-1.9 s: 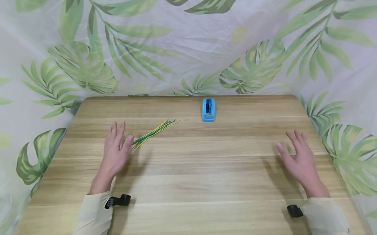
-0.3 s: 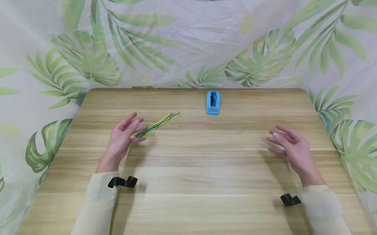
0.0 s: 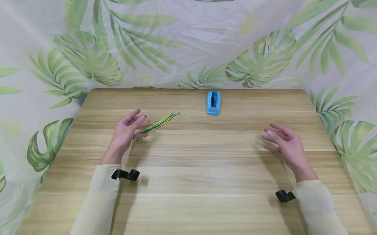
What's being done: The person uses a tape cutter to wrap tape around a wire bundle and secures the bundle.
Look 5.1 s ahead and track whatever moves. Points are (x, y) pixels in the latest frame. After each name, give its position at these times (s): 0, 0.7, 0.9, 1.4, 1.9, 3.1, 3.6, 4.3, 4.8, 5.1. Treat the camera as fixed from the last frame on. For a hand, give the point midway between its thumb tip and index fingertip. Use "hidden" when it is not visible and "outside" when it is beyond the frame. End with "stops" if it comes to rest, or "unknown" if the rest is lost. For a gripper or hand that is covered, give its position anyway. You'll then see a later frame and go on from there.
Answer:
green and yellow wire bundle: (157, 125) (157, 125) (157, 125) (157, 125) (157, 125) (156, 123) (156, 122) (161, 115) stops
left hand: (136, 113) (137, 115) (139, 116) (144, 120) (148, 124) (149, 128) (149, 126) (183, 102) (200, 95) (203, 96)
right hand: (260, 129) (248, 118) (245, 114) (236, 108) (229, 102) (217, 97) (216, 98) (219, 105) (218, 111) (217, 113)

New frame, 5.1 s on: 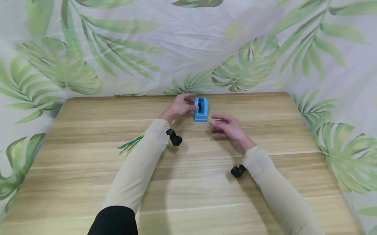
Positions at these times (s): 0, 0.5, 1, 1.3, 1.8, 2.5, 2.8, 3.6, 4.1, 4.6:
right hand: (205, 119) (204, 119) (203, 116) (201, 113) (197, 114) stops

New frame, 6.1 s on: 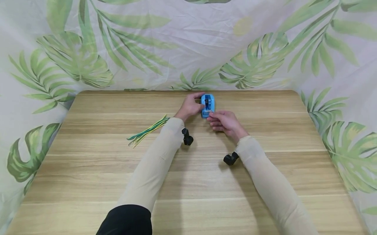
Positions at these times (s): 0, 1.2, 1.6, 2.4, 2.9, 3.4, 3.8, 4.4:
strip of clear tape: (208, 111) (208, 113) (208, 114) (208, 115) (209, 117) (209, 118) stops
right hand: (202, 115) (202, 118) (203, 118) (203, 120) (203, 121) (203, 122) stops

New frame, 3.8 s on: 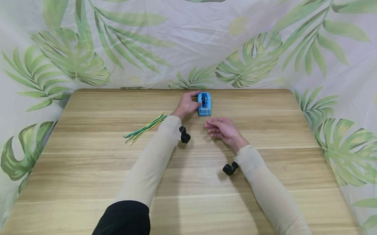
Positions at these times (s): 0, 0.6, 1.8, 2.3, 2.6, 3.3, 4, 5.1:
strip of clear tape: (206, 117) (206, 118) (206, 119) (207, 121) (207, 121) (207, 122) (207, 124) (208, 128)
right hand: (200, 121) (200, 123) (200, 126) (200, 129) (201, 128) (201, 128) (201, 133) (202, 141)

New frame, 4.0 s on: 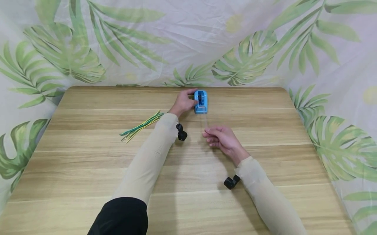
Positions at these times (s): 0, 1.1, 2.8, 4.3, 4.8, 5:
strip of clear tape: (204, 121) (205, 125) (206, 127) stops
left hand: (191, 96) (191, 96) (191, 96) (149, 114) (132, 129) (132, 129)
right hand: (198, 130) (199, 138) (198, 142) stops

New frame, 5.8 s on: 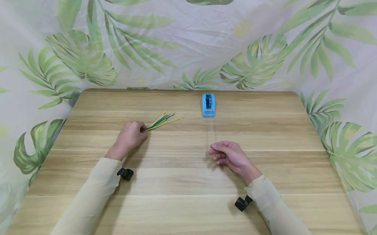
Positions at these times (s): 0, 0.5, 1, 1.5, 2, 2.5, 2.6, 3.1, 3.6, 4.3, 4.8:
green and yellow wire bundle: (151, 127) (150, 126) (149, 127) (148, 127) (147, 125) (146, 125) (146, 124) (147, 124) (148, 126) (159, 128) (173, 130)
left hand: (140, 132) (139, 132) (140, 132) (139, 133) (138, 131) (138, 128) (139, 128) (137, 126) (138, 128) (150, 129) (164, 132)

